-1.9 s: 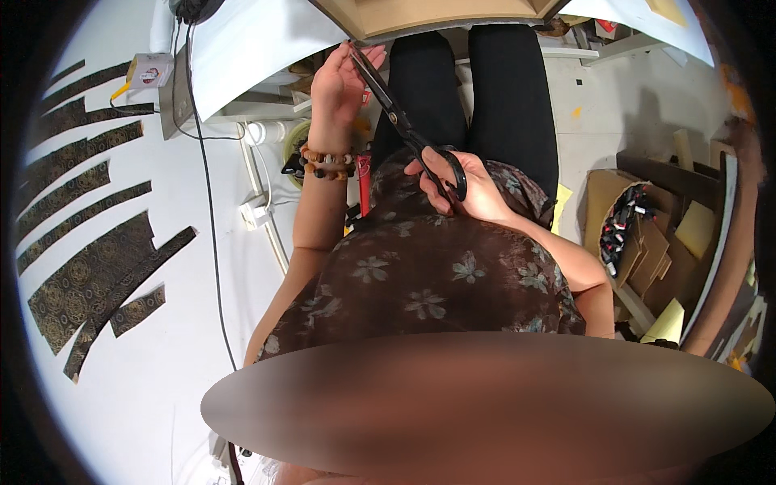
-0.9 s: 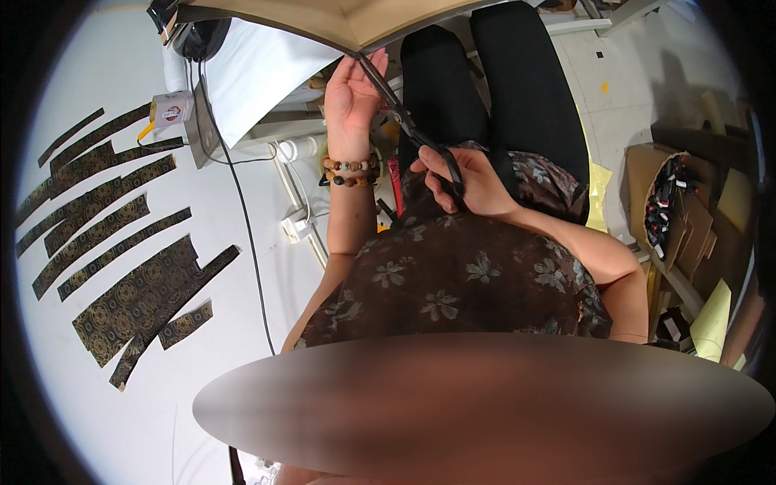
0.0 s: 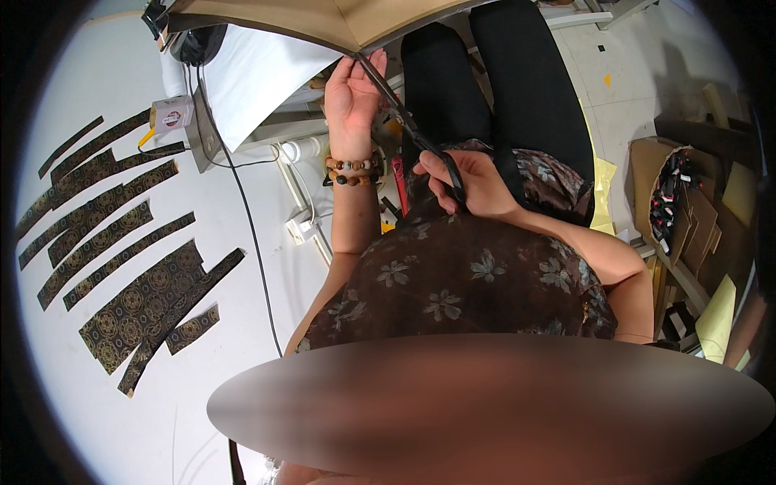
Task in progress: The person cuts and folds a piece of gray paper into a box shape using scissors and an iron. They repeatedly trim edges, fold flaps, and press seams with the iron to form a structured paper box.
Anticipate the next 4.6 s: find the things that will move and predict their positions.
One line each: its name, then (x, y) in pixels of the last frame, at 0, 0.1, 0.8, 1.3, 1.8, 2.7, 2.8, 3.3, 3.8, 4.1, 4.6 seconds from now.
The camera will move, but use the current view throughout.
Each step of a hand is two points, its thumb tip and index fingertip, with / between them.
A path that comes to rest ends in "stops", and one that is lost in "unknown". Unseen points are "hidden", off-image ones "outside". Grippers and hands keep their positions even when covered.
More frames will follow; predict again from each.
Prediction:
left hand: (344, 57)/(357, 48) (345, 56)/(358, 48) (344, 57)/(357, 49) (344, 58)/(358, 48) (339, 77)/(359, 66) (319, 96)/(329, 90) (324, 95)/(329, 89) (325, 91)/(326, 92) (310, 124)/(313, 122) (316, 133)/(309, 133) (317, 106)/(300, 104)
right hand: (423, 152)/(435, 189) (420, 152)/(413, 177) (418, 154)/(410, 178) (416, 157)/(432, 188) (433, 164)/(424, 178) (436, 158)/(429, 168) (437, 158)/(429, 167) (435, 165)/(428, 169) (445, 161)/(431, 166) (474, 156)/(455, 160) (481, 155)/(458, 166)

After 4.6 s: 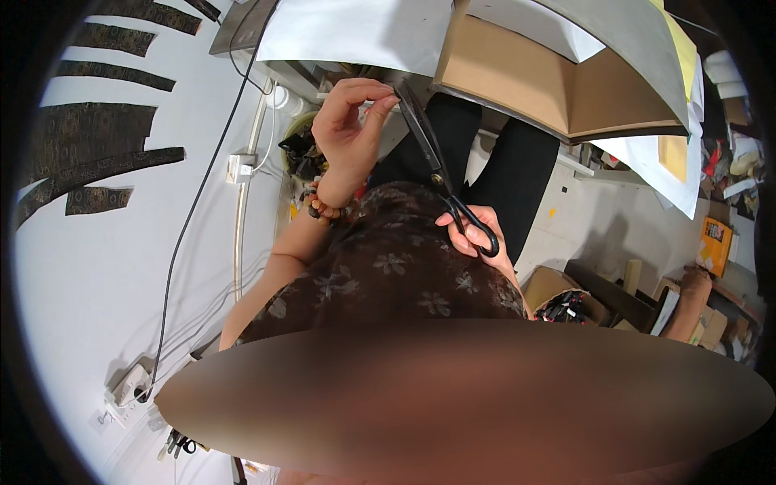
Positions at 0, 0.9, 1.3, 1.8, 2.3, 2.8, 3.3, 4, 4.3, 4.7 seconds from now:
black scissors: (439, 177) (459, 171) (455, 172) (471, 159) (644, 202) (663, 63) (622, 12) (648, 73) (597, 29) (611, 28)
gray covered cardboard box: (564, 58) (564, 58) (564, 58) (564, 58) (564, 58) (564, 58) outside (557, 11) outside outside
left hand: (390, 100)/(384, 88) (320, 104)/(309, 104) (303, 125)/(296, 119) (344, 133)/(321, 106) (345, 88)/(339, 71) (422, 115)/(419, 71) outside outside outside outside
right hand: (469, 229)/(439, 222) (504, 216)/(454, 227) (500, 217)/(447, 224) (470, 200)/(501, 177) (596, 204)/(617, 204) (640, 83)/(629, 87) (594, 3)/outside (568, 98)/(609, 99) (536, 67)/(576, 65) (554, 64)/(588, 63)

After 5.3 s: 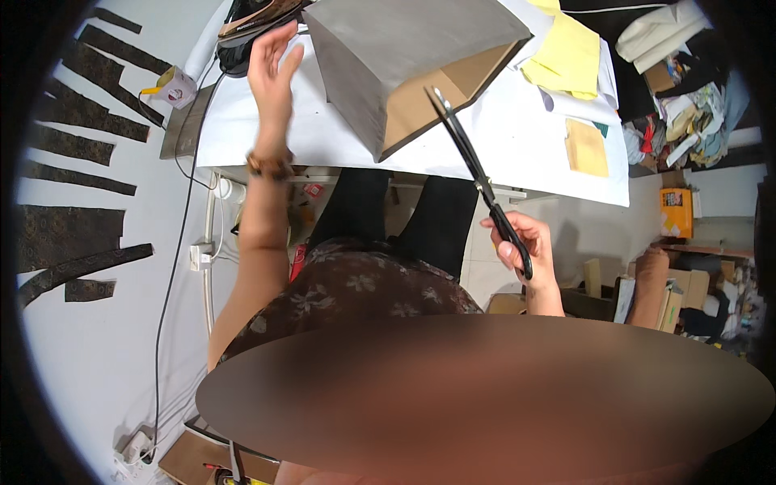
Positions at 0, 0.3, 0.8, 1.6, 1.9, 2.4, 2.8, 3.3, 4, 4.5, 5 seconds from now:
black scissors: (481, 182) (476, 181) (485, 170) (488, 168) (489, 168) (490, 166) (491, 168) (490, 171) (491, 172) (530, 182) (510, 166)
left hand: (300, 46)/(289, 28) (399, 122)/(366, 102) (402, 103)/(383, 95) (397, 101)/(388, 99) (399, 100)/(390, 99) (398, 101)/(389, 99) (399, 101)/(390, 98) (400, 101)/(391, 99) (403, 101)/(386, 91) (351, 84)/(320, 44) (422, 108)/(431, 99)
right hand: (496, 248)/(486, 224) (495, 243)/(488, 220) (500, 235)/(496, 210) (501, 235)/(499, 207) (500, 233)/(500, 207) (501, 232)/(500, 206) (501, 235)/(501, 207) (501, 243)/(500, 214) (500, 243)/(501, 215) (536, 242)/(514, 216) (515, 212)/(490, 201)

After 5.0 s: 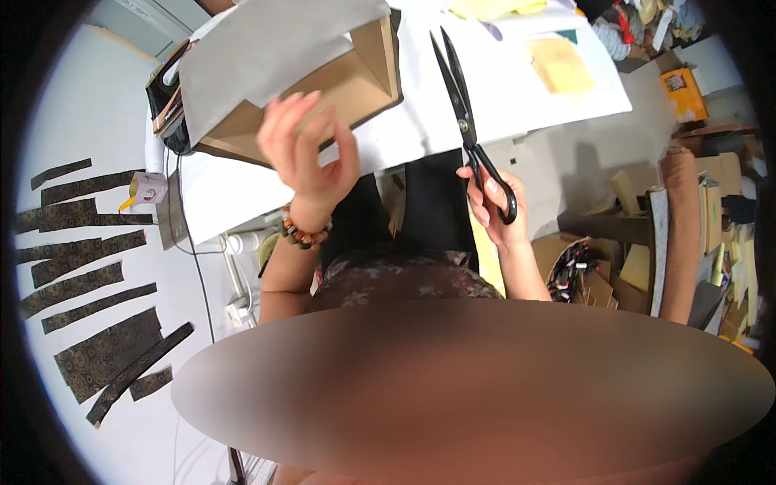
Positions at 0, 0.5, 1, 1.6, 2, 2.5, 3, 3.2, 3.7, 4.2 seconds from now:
black scissors: (466, 127) (455, 159) (464, 170) (479, 211) (468, 226) (465, 222) (469, 223) (468, 222) (469, 223) (474, 234)
gray covered cardboard box: (289, 70) (290, 113) (291, 128) (315, 157) (313, 168) stops
left hand: (330, 119)/(328, 108) (297, 151)/(249, 158) (271, 159)/(262, 158) (295, 191)/(274, 191) (405, 194)/(418, 182) (424, 170)/(441, 162) (429, 168)/(447, 162) (429, 167)/(447, 162) (431, 167)/(449, 162) (428, 183)/(439, 172)
right hand: (489, 180)/(461, 174) (460, 195)/(456, 191) (463, 207)/(461, 202) (473, 250)/(479, 239) (461, 266)/(468, 256) (459, 262)/(464, 252) (462, 262)/(466, 255) (462, 262)/(465, 255) (463, 261)/(466, 253) (468, 272)/(471, 264)

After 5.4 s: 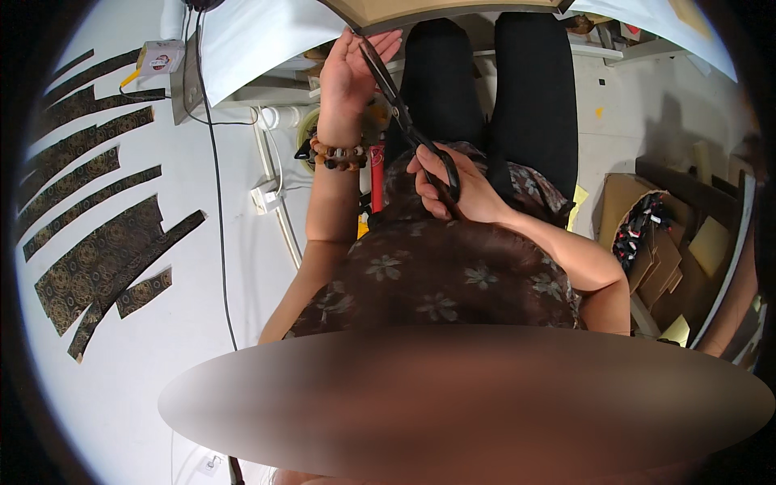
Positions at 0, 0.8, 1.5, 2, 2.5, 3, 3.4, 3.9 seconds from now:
black scissors: (404, 119) (406, 115) (396, 115) (397, 114) (446, 118) outside hidden hidden
gray covered cardboard box: (436, 10) (436, 10) (436, 10) (436, 10) (436, 10) (436, 10) outside outside
left hand: (345, 32)/(379, 28) (358, 29)/(377, 22) (351, 29)/(374, 22) (349, 29)/(370, 21) (349, 42)/(365, 37) (267, 33)/(275, 29) outside (302, 2)/(277, 1)
right hand: (422, 146)/(411, 173) (416, 139)/(411, 165) (398, 146)/(415, 165) (398, 150)/(413, 167) (476, 185)/(485, 171) outside outside unknown

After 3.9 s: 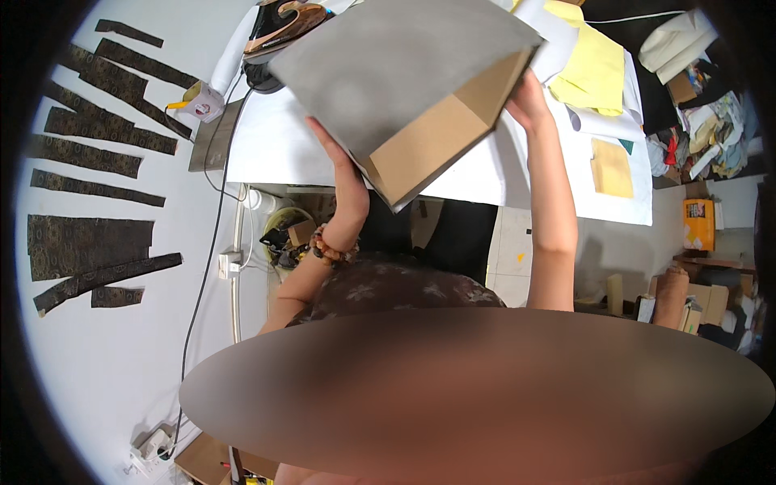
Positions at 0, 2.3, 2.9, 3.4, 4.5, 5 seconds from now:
gray covered cardboard box: (406, 95) (344, 108) stops
black and copper iron: (281, 27) (552, 76) (487, 88) (448, 111) (433, 150) (430, 158)
right hand: (517, 59)/(492, 56) outside (483, 33)/(507, 27) (407, 113)/(457, 80) (415, 203)/(474, 148) (421, 198)/(468, 163)

